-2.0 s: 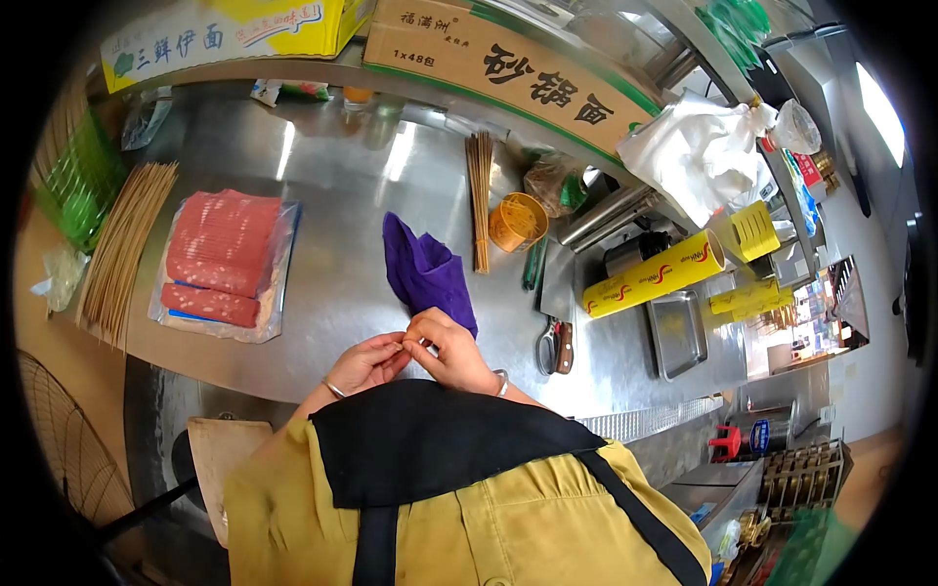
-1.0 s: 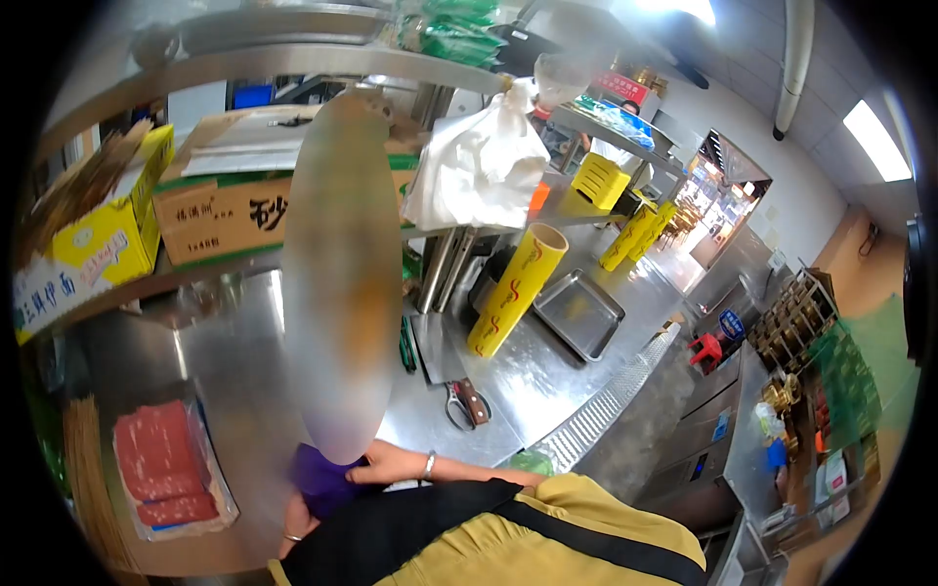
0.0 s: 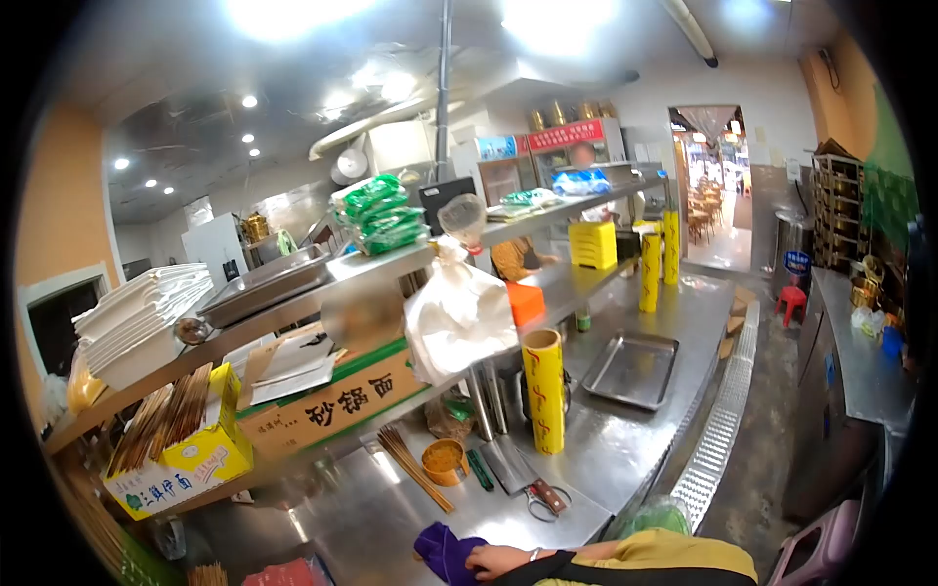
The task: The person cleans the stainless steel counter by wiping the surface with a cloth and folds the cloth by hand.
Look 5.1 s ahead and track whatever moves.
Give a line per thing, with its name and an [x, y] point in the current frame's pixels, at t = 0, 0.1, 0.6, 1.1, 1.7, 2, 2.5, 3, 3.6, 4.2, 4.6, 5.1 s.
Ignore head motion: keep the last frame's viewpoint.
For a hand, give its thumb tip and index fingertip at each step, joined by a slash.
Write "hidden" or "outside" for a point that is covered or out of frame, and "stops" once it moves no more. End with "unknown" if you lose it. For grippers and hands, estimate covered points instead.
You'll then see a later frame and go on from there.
purple cloth: [449, 554] [451, 550] [469, 546] [465, 549] [451, 530] [524, 559] [442, 549] [419, 517] [446, 550] [456, 559] [454, 553] [450, 549]

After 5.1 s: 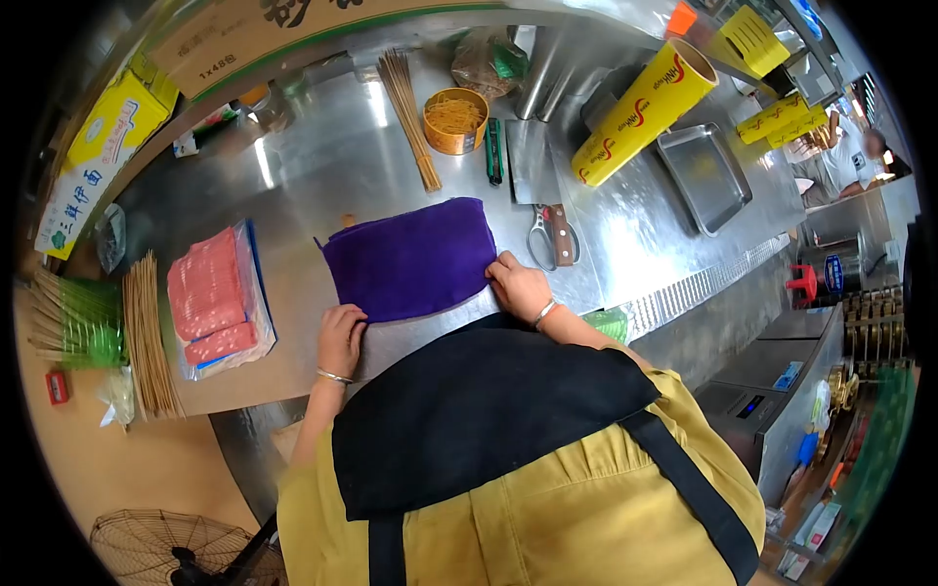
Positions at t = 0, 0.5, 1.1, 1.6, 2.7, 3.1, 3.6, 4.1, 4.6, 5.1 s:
purple cloth: [410, 261] [432, 289] [436, 280] [433, 275] [467, 288] [458, 283] [454, 281] [459, 293] [467, 291] [449, 264]
left hand: [365, 326]/[362, 317] [298, 271]/[300, 263] [368, 334]/[355, 323] [380, 297]/[361, 281] [421, 314]/[416, 298] [430, 286]/[424, 276] [427, 281]/[423, 250] [442, 283]/[434, 265] [443, 281]/[438, 261] [432, 286]/[431, 267]
right hand: [495, 282]/[492, 275] [532, 219]/[532, 210] [513, 304]/[520, 296] [495, 298]/[504, 288] [509, 303]/[506, 286] [494, 291]/[492, 272] [484, 277]/[482, 242] [489, 277]/[485, 262] [504, 271]/[501, 258] [492, 269]/[489, 248]

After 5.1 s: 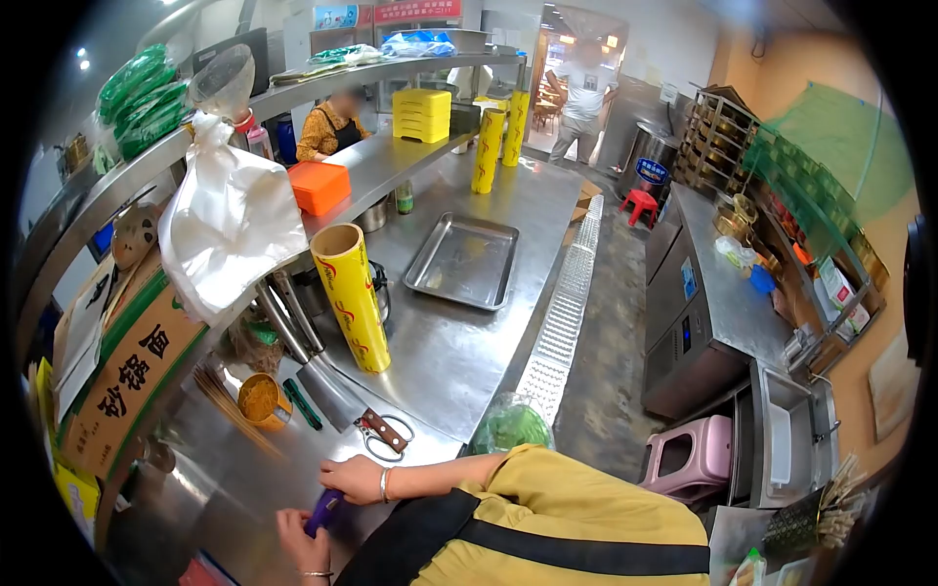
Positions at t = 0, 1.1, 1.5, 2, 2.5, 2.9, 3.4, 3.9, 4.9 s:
purple cloth: [324, 510] [348, 522] [336, 538] [316, 547] [320, 541] [297, 569] [222, 476] [230, 450] [224, 435]
left hand: [325, 530]/[313, 520] [350, 537]/[334, 520] [346, 543]/[322, 528] [300, 533]/[314, 529] [306, 544]/[325, 526] [310, 574]/[315, 559] [298, 551]/[296, 543] [253, 465]/[228, 449] [357, 525]/[368, 519]
right hand: [352, 493]/[337, 482] [356, 519]/[344, 512] [358, 526]/[340, 515] [344, 547]/[338, 534] [337, 552]/[329, 531] [325, 578]/[316, 563] [272, 489]/[270, 474] [375, 504]/[369, 499] [373, 498]/[370, 495]

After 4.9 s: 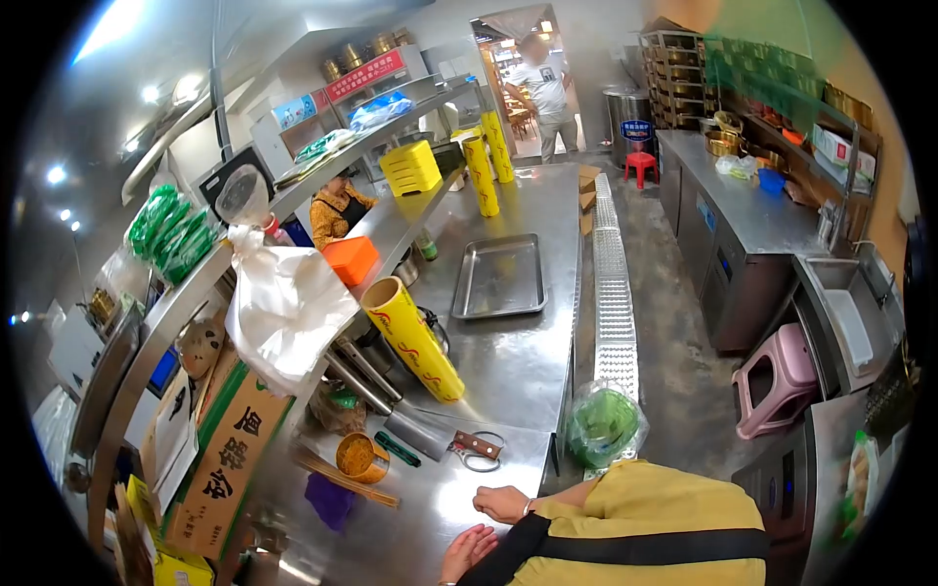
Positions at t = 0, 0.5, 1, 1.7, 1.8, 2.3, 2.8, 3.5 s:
left hand: [471, 532]/[481, 526] [472, 509]/[483, 501] [481, 488]/[486, 484] [481, 501]/[470, 495] [476, 501]/[468, 494] [460, 543]/[457, 537] [461, 554]/[461, 547] [461, 556]/[458, 551]
right hand: [481, 508]/[479, 506] [489, 524]/[465, 521] [501, 488]/[471, 490] [488, 465]/[466, 461] [487, 464]/[466, 461] [489, 466]/[467, 463] [496, 459]/[481, 457] [487, 448]/[466, 434]

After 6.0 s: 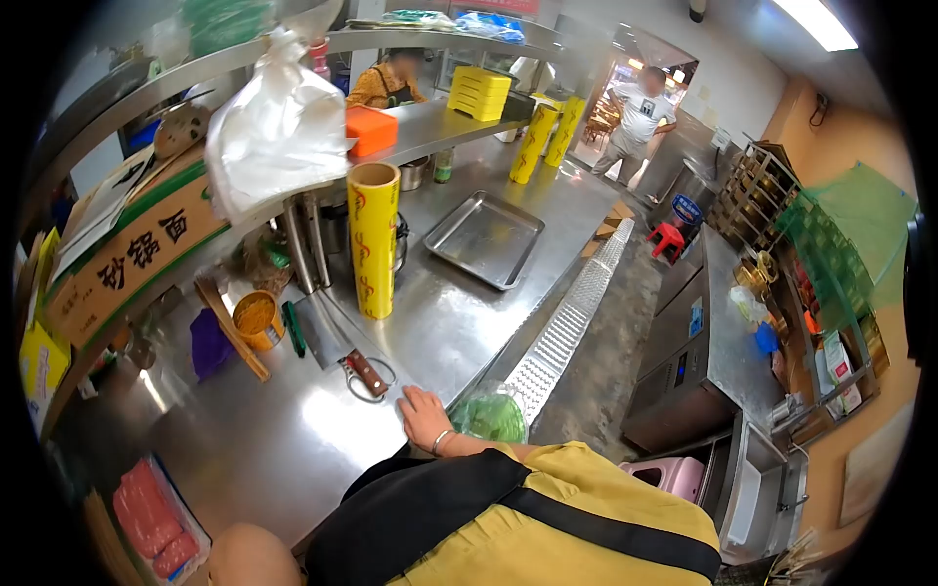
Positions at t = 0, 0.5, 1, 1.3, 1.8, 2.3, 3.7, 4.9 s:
purple cloth: [211, 343] [211, 343] [211, 343] [211, 343] [211, 346] [235, 395] [253, 442] [127, 411]

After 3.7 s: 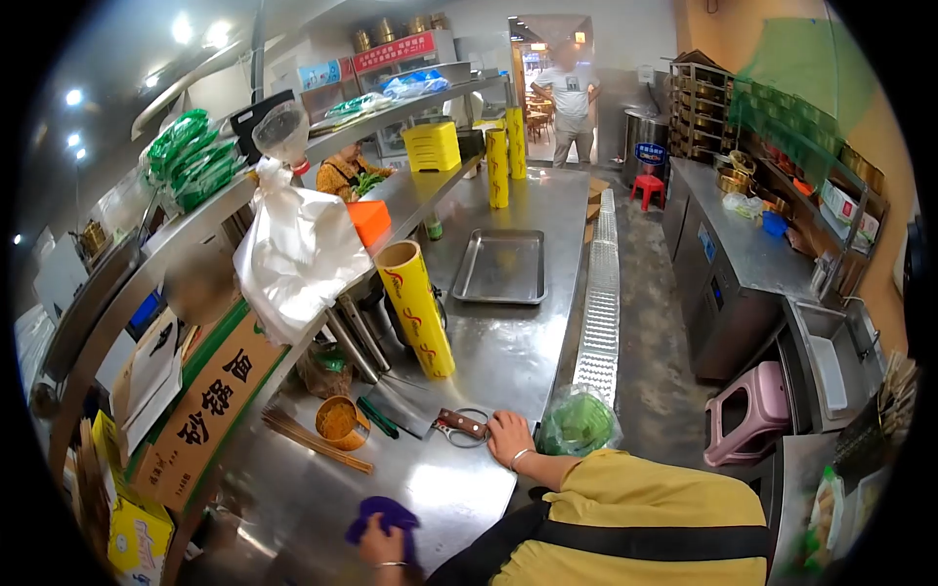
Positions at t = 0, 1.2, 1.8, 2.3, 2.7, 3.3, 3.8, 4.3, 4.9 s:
purple cloth: [384, 524] [242, 552] [274, 476] [357, 526] [381, 556] [299, 527] [259, 506] [374, 518] [376, 508]
left hand: [389, 529]/[375, 517] [232, 546]/[231, 551] [263, 470]/[260, 468] [371, 532]/[362, 523] [371, 566]/[364, 558] outside [258, 511]/[240, 509] [390, 541]/[365, 528] [368, 524]/[367, 515]

